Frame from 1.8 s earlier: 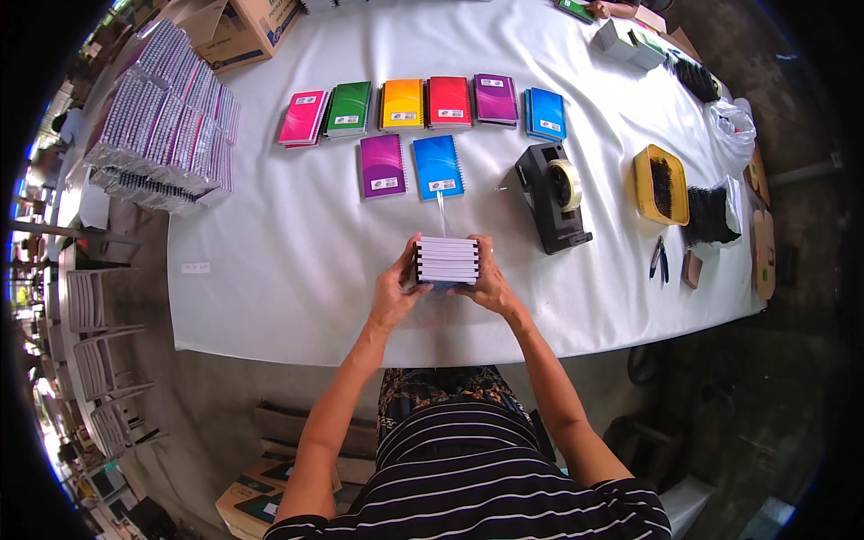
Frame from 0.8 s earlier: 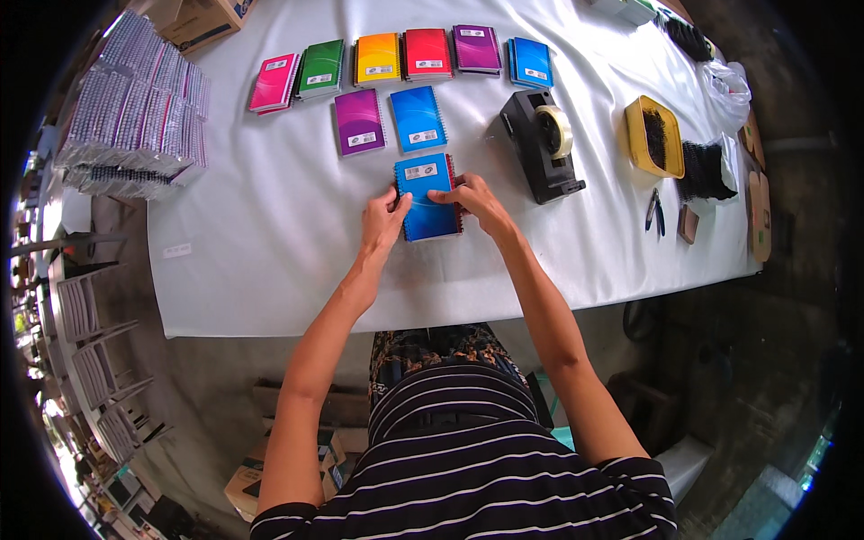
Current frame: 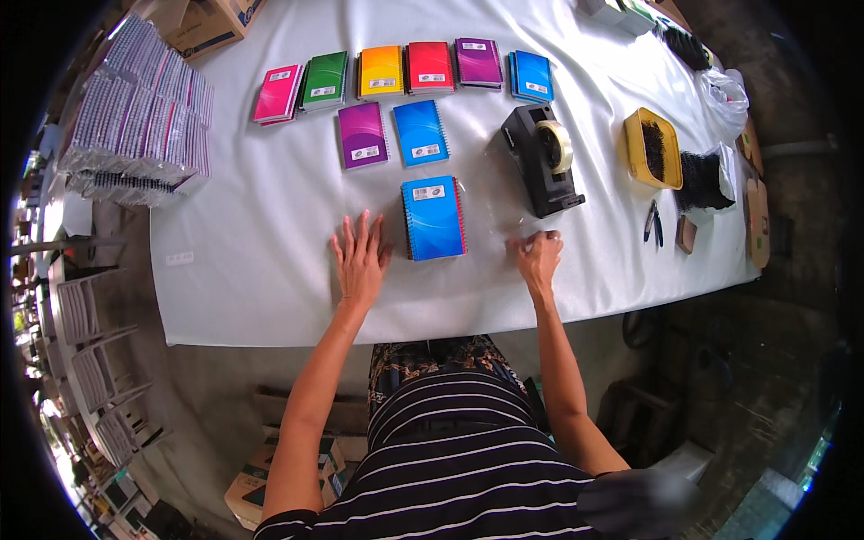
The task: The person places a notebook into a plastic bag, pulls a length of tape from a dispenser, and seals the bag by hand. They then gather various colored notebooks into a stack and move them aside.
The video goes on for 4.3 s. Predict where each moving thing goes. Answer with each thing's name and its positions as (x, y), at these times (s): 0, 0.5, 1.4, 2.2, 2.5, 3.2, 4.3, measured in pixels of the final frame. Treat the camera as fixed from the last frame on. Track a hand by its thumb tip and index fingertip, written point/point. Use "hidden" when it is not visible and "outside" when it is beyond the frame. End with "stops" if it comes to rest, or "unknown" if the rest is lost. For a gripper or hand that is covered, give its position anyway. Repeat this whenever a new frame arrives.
stack of spiral notebooks with blue and purple outer covers: (433, 217) (433, 217) (414, 225) (411, 228) (411, 231) stops
clear plastic wrap: (445, 236) (445, 253) (428, 247) (427, 246) (427, 243) (422, 247) (413, 245)
left hand: (386, 246)/(374, 215) (392, 233)/(375, 202) (419, 232)/(395, 202) (416, 230)/(392, 201) (417, 231)/(390, 201) (404, 236)/(380, 208) (386, 278)/(385, 233)
right hand: (515, 236)/(534, 239) (511, 263)/(519, 260) (496, 254)/(499, 235) (397, 179)/(422, 192) (420, 168)/(428, 174) (440, 252)/(424, 241) (401, 253)/(414, 256)

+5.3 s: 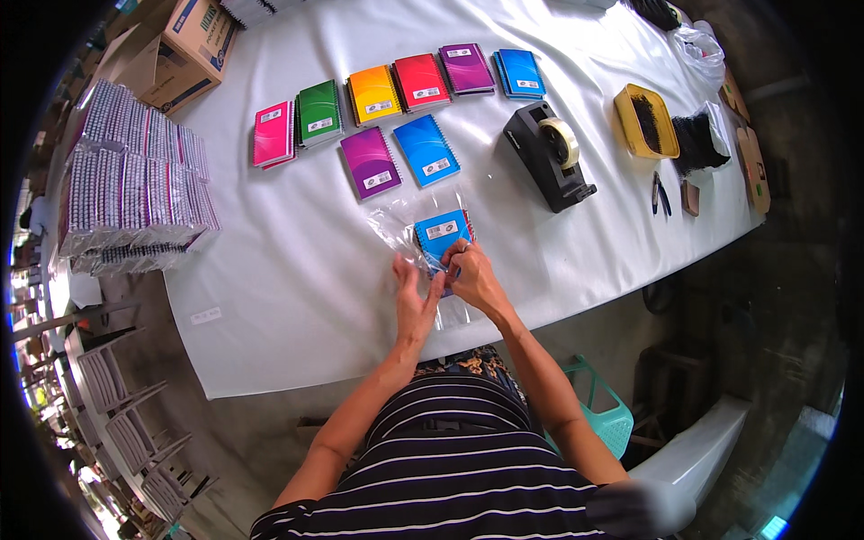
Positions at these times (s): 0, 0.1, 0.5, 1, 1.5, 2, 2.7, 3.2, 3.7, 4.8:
stack of spiral notebooks with blue and purple outer covers: (445, 246) (445, 248) (446, 248) (451, 252) (454, 254) (452, 251) (446, 252) (450, 252) (455, 254) (464, 265)
clear plastic wrap: (435, 254) (433, 256) (448, 257) (454, 260) (457, 262) (455, 260) (451, 264) (452, 262) (458, 263) (466, 269)
strip of clear tape: hidden hidden hidden hidden hidden hidden (576, 170) (498, 241) (459, 252) hidden
left hand: (427, 272)/(409, 255) (418, 272)/(408, 259) (406, 229)/(435, 206) (437, 243)/(457, 235) (446, 244)/(467, 240) (449, 238)/(471, 194) (440, 238)/(461, 168) (446, 239)/(460, 165) (455, 236)/(463, 164) (447, 304)/(430, 276)
right hand: (439, 281)/(450, 278) (437, 282)/(450, 280) (436, 279)/(443, 274) (463, 279)/(450, 270) (491, 282)/(453, 275) (490, 279)/(452, 275) (591, 182)/(582, 180) (506, 242)/(514, 232) (461, 259)/(482, 238) (493, 289)/(500, 244)

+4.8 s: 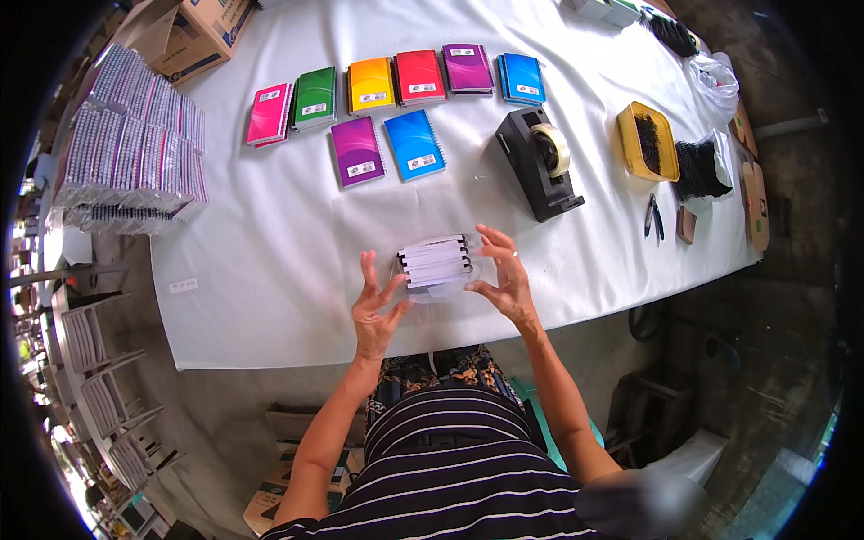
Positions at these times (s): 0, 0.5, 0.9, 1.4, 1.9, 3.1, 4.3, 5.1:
stack of spiral notebooks with blue and purple outer covers: (435, 263) (432, 255) (432, 258) (435, 259) (438, 261) (441, 261) (420, 248) (417, 251)
clear plastic wrap: (436, 267) (432, 255) (432, 252) (435, 257) (441, 261) (444, 261) (418, 255) (414, 251)
left hand: (415, 302)/(399, 270) (424, 286)/(428, 265) (423, 268)/(429, 244) (419, 277)/(432, 246) (409, 290)/(440, 251) (419, 289)/(443, 251) (397, 281)/(362, 208) (364, 273)/(354, 239)
right hand: (462, 291)/(473, 245) (445, 281)/(446, 267) (445, 261)/(449, 248) (447, 256)/(436, 249) (576, 190)/(576, 182) (449, 281)/(450, 296) (422, 272)/(441, 217) (427, 257)/(425, 244)

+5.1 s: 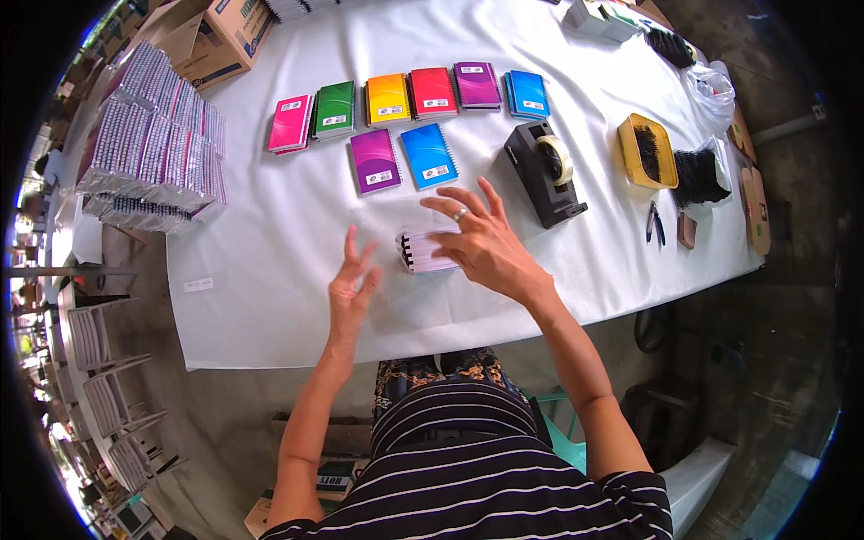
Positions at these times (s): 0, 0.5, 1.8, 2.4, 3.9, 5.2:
left hand: (382, 271)/(373, 240) (412, 285)/(422, 256) (418, 282)/(427, 253) (424, 283)/(428, 253) (416, 285)/(420, 252) (426, 257)/(430, 220)
right hand: (443, 255)/(441, 243) (457, 292)/(456, 253) (468, 232)/(454, 218) (468, 284)/(472, 234) (462, 291)/(452, 252) (442, 253)/(453, 245)

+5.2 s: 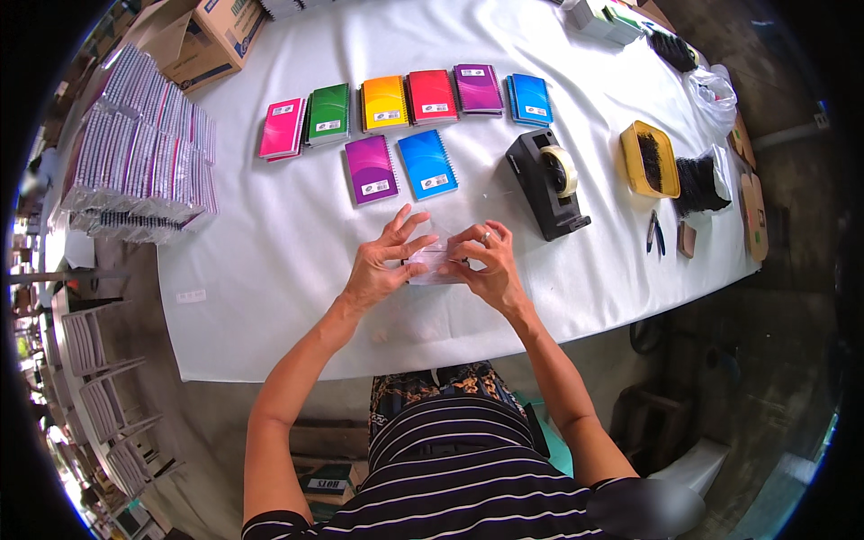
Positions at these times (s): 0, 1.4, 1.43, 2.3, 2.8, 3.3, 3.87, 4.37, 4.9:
stack of spiral notebooks with blue and purple outer covers: (435, 263) (449, 263) (449, 263) (451, 260) (450, 263) (453, 264) (424, 268) hidden (86, 120)
clear plastic wrap: (435, 262) (451, 264) (451, 264) (454, 260) (454, 263) (454, 265) (424, 272) hidden (87, 121)
strip of clear tape: hidden (575, 202) (573, 202) (583, 236) (454, 290) hidden hidden hidden hidden
left hand: (426, 274)/(432, 237) (426, 292)/(451, 257) (426, 292)/(451, 256) (430, 291)/(453, 255) (429, 292)/(453, 256) (456, 271)/(456, 228) (301, 254)/(283, 218) unknown
right hand: (443, 270)/(454, 261) (580, 210)/(579, 214) (578, 209)/(576, 213) (584, 239)/(582, 253) (456, 286)/(455, 301) (455, 288)/(456, 298) (439, 259)/(434, 250) unknown

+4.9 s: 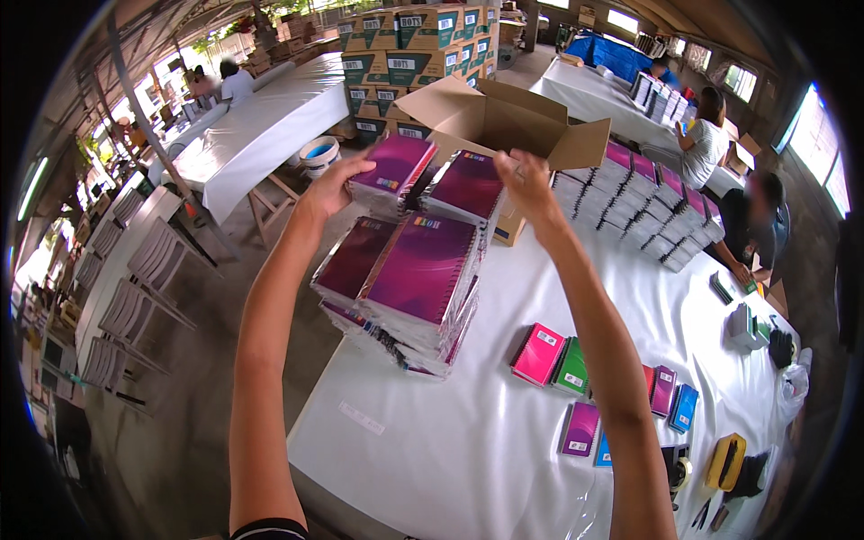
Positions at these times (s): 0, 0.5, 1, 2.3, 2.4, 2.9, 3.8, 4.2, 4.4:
purple spiral notebook: (663, 390) (663, 390) (660, 387) hidden hidden hidden (535, 395) (494, 395) hidden
red spiral notebook: (648, 381) (648, 381) (648, 381) (567, 402) (557, 400) (540, 412) (522, 433) (488, 430) (502, 439)
yellow spiral notebook: (616, 383) (616, 383) (616, 383) (606, 375) (605, 376) (603, 395) (503, 424) (464, 430) (478, 426)
green spiral notebook: (572, 367) (572, 367) (572, 367) (572, 367) (572, 367) (572, 367) (521, 397) (480, 399) (497, 410)
pink spiral notebook: (537, 354) (537, 354) (537, 354) (537, 354) (537, 354) (537, 354) (537, 354) (541, 353) (523, 379)
left hand: (365, 154)/(376, 149) (367, 159)/(385, 156) (281, 343)/(288, 268) (569, 406)/(566, 395) (557, 403)/(555, 393) (527, 397)/(539, 404) (506, 404)/(517, 392) (465, 397)/(477, 394) (467, 393)/(497, 398)
right hand: (487, 157)/(497, 143) (530, 213)/(553, 189) (650, 412)/(656, 398) (602, 389)/(621, 387) (601, 389)/(620, 385) (607, 389)/(603, 380) (553, 374)/(559, 364) (543, 378)/(539, 361) (534, 408)/(523, 396)

